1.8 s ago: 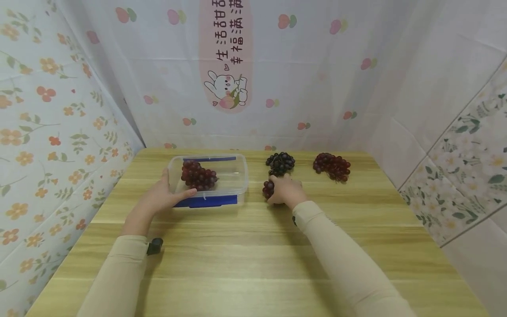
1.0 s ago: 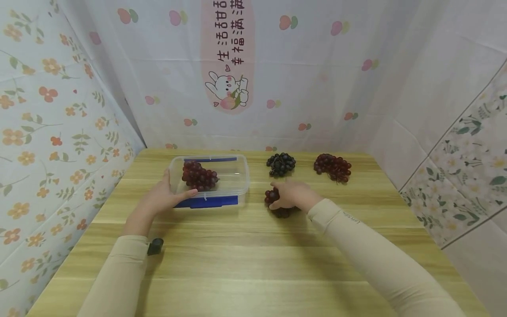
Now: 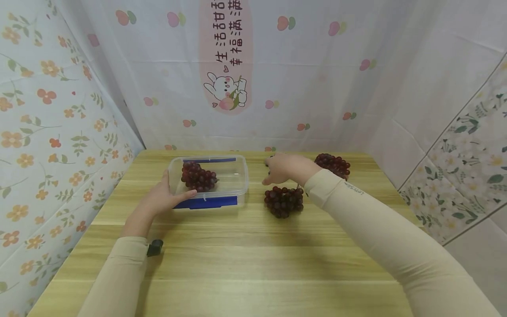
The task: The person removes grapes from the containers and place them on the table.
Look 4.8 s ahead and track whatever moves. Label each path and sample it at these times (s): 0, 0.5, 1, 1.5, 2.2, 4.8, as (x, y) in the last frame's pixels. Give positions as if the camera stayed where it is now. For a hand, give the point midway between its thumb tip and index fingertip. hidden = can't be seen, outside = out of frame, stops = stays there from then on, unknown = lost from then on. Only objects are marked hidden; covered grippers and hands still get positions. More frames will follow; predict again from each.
right hand: (266, 173) (248, 164) (228, 160) (205, 167) (185, 173) unknown

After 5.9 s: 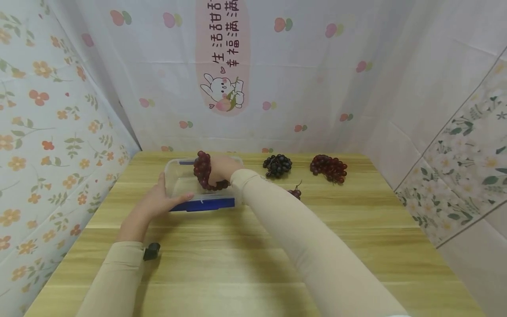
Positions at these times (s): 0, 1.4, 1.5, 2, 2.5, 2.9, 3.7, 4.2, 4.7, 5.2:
red grape bunch: (205, 172) (209, 170) (211, 170) (223, 180) (231, 181) (242, 178) (288, 173) (315, 173) (334, 177) (344, 188)
right hand: (213, 183) (212, 192) (213, 192) (223, 195) (230, 197) (242, 193) (288, 184) (313, 183) (330, 191) (341, 200)

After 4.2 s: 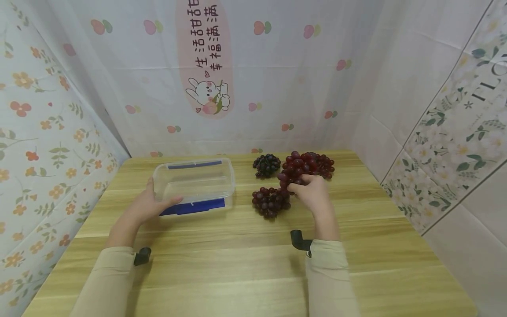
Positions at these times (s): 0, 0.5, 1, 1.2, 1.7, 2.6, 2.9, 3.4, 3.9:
red grape bunch: (299, 170) (318, 173) (329, 184) (330, 185) (328, 189) (329, 194) (326, 194) stops
right hand: (298, 180) (316, 187) (327, 195) (331, 195) (331, 198) (333, 199) (333, 196) (335, 190) (326, 180)

